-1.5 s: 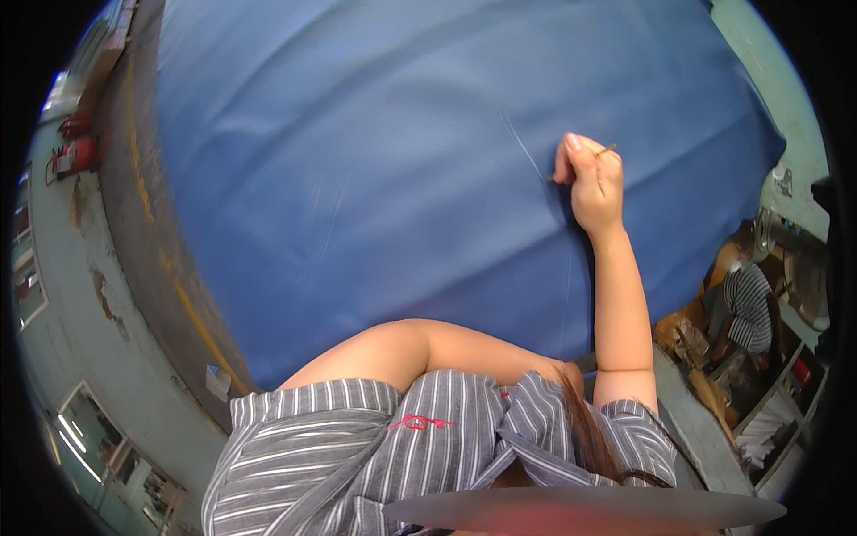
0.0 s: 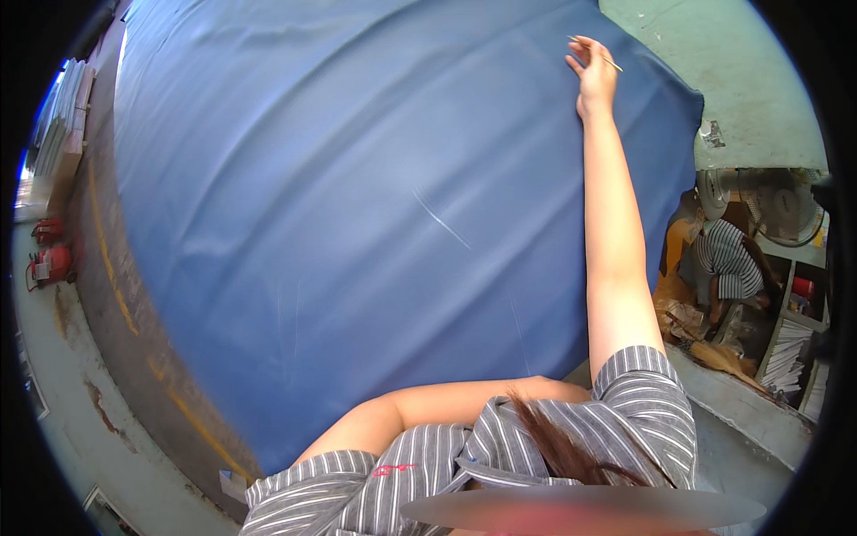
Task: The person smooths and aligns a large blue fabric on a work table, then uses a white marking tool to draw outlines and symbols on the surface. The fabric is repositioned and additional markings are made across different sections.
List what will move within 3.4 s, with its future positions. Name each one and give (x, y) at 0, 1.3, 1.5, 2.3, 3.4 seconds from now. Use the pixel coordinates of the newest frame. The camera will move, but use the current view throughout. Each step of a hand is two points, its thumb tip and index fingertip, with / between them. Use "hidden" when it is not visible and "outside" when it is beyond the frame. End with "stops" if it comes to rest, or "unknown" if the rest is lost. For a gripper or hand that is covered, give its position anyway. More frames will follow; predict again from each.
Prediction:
thin marking pen: (600, 56) (557, 9) (558, 10) (532, 36) (388, 65)
left hand: (537, 421)/(535, 412) (540, 415)/(541, 407) (541, 410)/(541, 403) (558, 397)/(560, 390) (177, 330)/(171, 317)
right hand: (597, 43)/(577, 38) (540, 2)/(529, 19) (540, 0)/(529, 15) (519, 23)/(502, 25) (388, 70)/(384, 56)

